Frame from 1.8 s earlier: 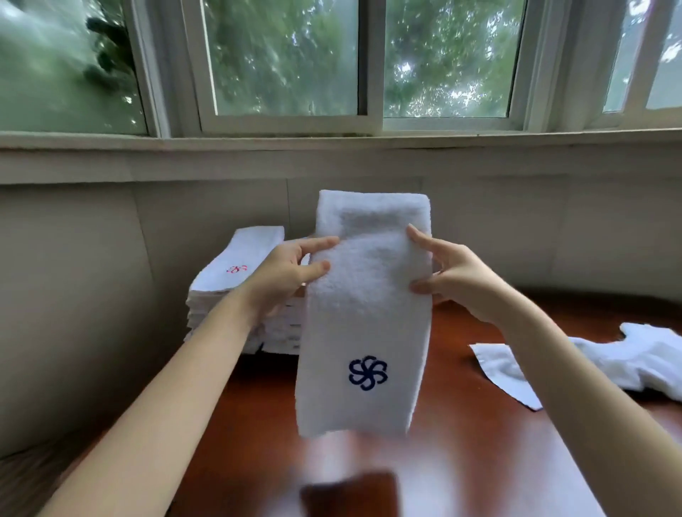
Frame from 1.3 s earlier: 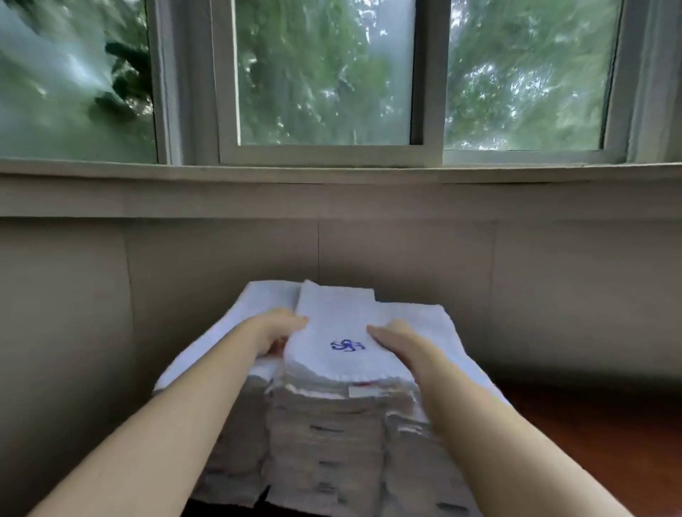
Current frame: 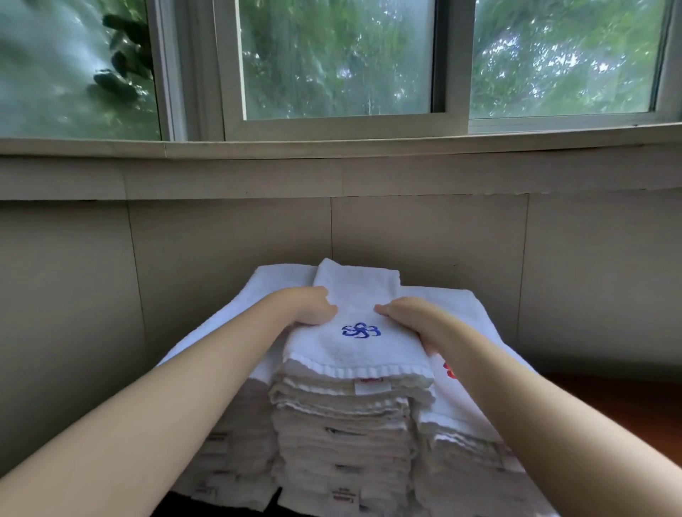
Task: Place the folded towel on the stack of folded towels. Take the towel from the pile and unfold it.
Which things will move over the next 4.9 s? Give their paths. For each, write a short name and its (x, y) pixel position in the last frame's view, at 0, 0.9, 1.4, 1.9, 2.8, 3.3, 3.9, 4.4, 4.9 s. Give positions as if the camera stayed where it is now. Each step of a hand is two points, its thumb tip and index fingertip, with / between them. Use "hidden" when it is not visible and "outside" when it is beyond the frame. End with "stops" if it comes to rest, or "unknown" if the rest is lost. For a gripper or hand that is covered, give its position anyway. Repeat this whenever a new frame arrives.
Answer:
left hand: (337, 302)/(322, 290) (346, 330)/(328, 315) (350, 378)/(352, 371) outside outside outside outside outside (257, 301)/(285, 293)
right hand: (376, 313)/(380, 321) (327, 290)/(335, 277) (422, 391)/(399, 375) outside unknown

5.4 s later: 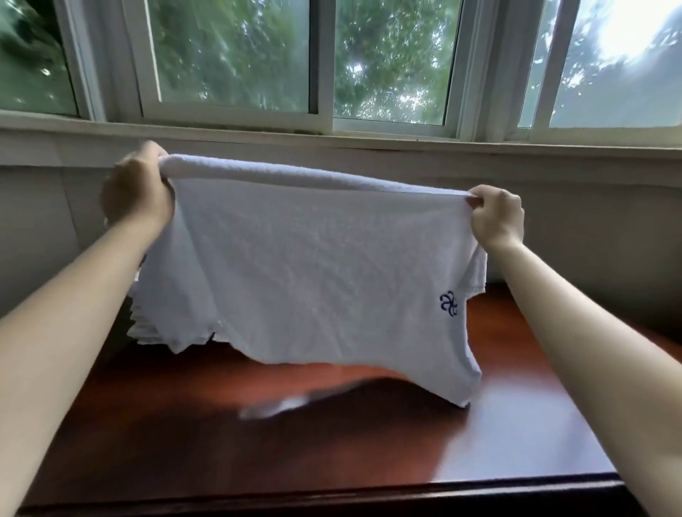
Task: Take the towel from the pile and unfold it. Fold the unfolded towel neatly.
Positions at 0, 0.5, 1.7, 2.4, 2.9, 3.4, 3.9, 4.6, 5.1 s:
white towel with blue pinwheel emblem: (320, 272) (338, 405) (365, 452) (367, 451) (349, 445) (332, 442) (315, 416) (320, 426) (320, 425)
left hand: (148, 169)/(160, 161) (242, 406)/(254, 396) (271, 389)/(269, 372) (254, 400)/(270, 379) (200, 343)/(206, 334) (220, 379)/(224, 356) (197, 347)/(205, 342) (183, 399)/(179, 389) (235, 376)/(217, 364)
right hand: (482, 202)/(467, 195) (446, 381)/(449, 394) (501, 403)/(501, 393) (335, 400)/(336, 380) (333, 391)/(334, 371) (395, 362)/(388, 346) (387, 330)/(382, 325) (434, 381)/(429, 378) (439, 398)/(438, 392)

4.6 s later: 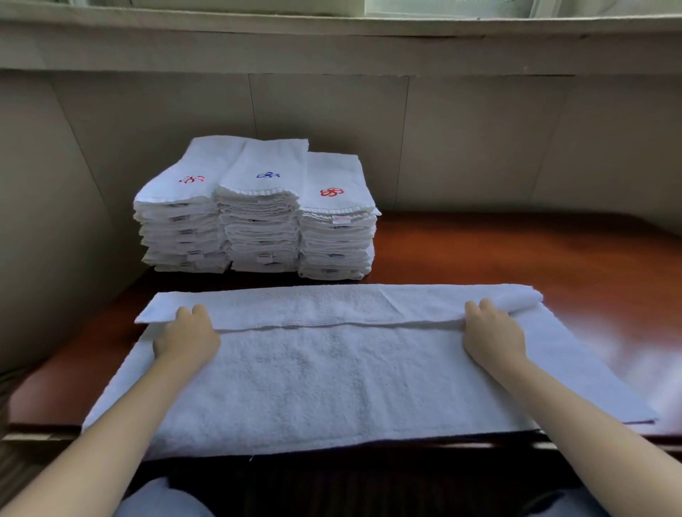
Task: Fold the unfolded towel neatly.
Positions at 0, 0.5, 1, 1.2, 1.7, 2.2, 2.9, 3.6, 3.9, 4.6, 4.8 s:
white towel with blue pinwheel emblem: (346, 362) (347, 361) (356, 361) (343, 362) (346, 361) (349, 368) (360, 366) (351, 356) (359, 363) (366, 335) (360, 324)
left hand: (201, 329)/(197, 318) (255, 307)/(236, 294) (224, 307)/(216, 319) (226, 315)/(211, 317) (337, 319)/(342, 316) (343, 331)/(351, 332) (345, 312)/(346, 301) (195, 316)/(176, 307) (281, 426)/(299, 357) (139, 339)/(145, 339) (153, 297)/(163, 306)
right hand: (480, 321)/(474, 317) (487, 341)/(484, 333) (554, 349)/(544, 342) (549, 351)/(543, 344) (462, 337)/(454, 333) (539, 357)/(520, 339) (461, 319)/(462, 320) (344, 327)/(347, 308) (308, 380)/(305, 349) (392, 314)/(398, 324) (387, 294)/(394, 306)

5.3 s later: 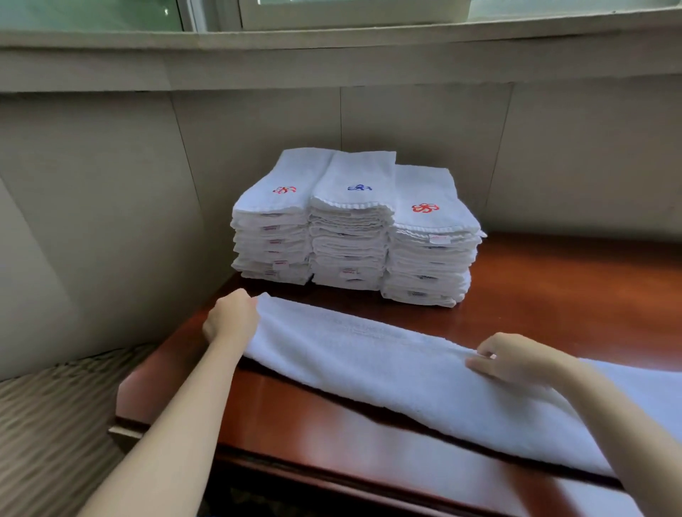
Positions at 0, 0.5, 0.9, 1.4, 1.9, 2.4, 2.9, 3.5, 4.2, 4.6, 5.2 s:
white towel with blue pinwheel emblem: (453, 384) (463, 379) (463, 383) (442, 379) (473, 394) (458, 386) (470, 387) (463, 380) (468, 377) (457, 377) (530, 395)
left hand: (249, 294)/(245, 305) (258, 298)/(249, 301) (391, 332)/(369, 319) (368, 325)/(346, 316) (451, 348)/(454, 351) (447, 327)/(451, 339) (505, 363)/(491, 362) (411, 345)/(395, 317) (252, 329)/(217, 330) unknown
right hand: (465, 358)/(495, 373) (483, 338)/(503, 366) (478, 341)/(509, 364) outside outside outside (647, 395)/(633, 389) (573, 385)/(554, 353) (420, 361)/(420, 336) (405, 363)/(402, 336) (492, 297)/(467, 321)

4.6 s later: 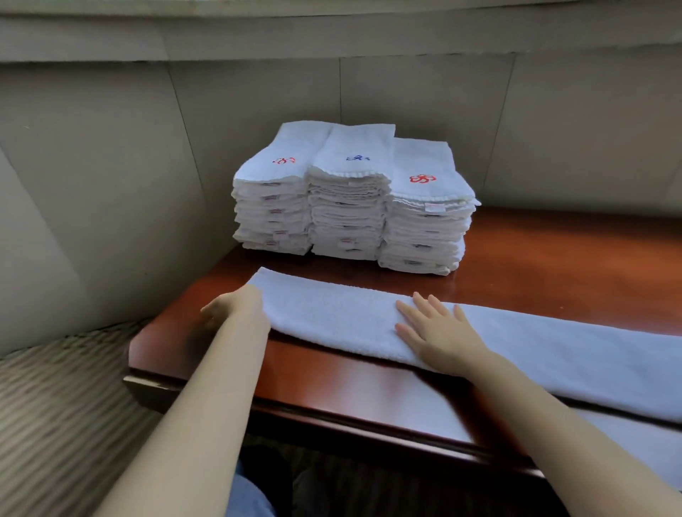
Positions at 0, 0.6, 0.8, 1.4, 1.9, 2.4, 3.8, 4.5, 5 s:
white towel with blue pinwheel emblem: (448, 336) (512, 346) (503, 342) (561, 351) (500, 332) (539, 341) (570, 339) (500, 347) (505, 354)
right hand: (399, 324)/(397, 300) (482, 259)/(459, 284) (485, 320)/(481, 314) (674, 346)/outside (604, 339)/(605, 345) outside (481, 336)/(503, 271) (604, 339)/(600, 327) (593, 323)/(622, 310)

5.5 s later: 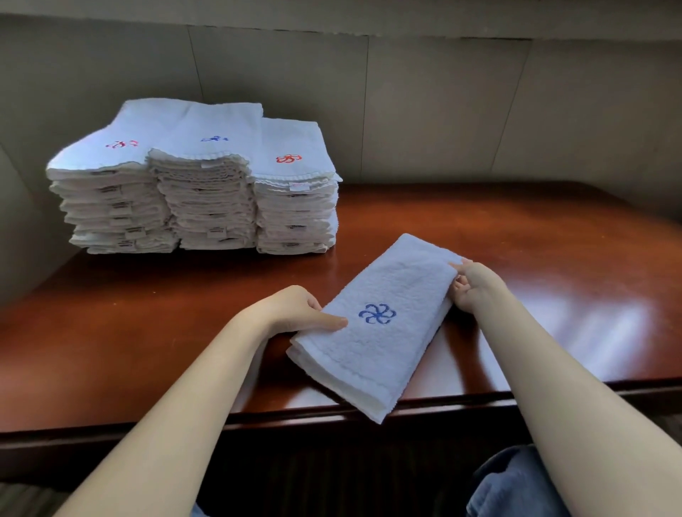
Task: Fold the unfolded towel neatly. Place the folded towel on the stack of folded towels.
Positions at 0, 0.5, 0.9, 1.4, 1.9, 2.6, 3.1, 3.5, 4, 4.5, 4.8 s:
white towel with blue pinwheel emblem: (384, 314) (384, 314) (396, 329) (401, 340) (407, 343) (332, 111) (291, 133) (292, 132) (285, 114) (289, 123) (289, 123)
left hand: (349, 323)/(319, 324) (341, 329)/(321, 328) (357, 356)/(351, 315) (363, 322)/(362, 275) (371, 314)/(385, 285) (287, 49)/(298, 9) (269, 139)/(264, 148) (267, 153)/(266, 155) (268, 179)/(267, 153) (253, 239)/(250, 216) (241, 299)/(242, 277)
right hand: (445, 268)/(457, 257) (451, 268)/(458, 248) (447, 270)/(458, 262) (432, 290)/(443, 273) (446, 329)/(424, 281) (380, 81)/(365, 4) (315, 146)/(318, 152) (315, 150)/(324, 147) (307, 180)/(305, 165) (364, 211)/(356, 202) (396, 270)/(380, 267)

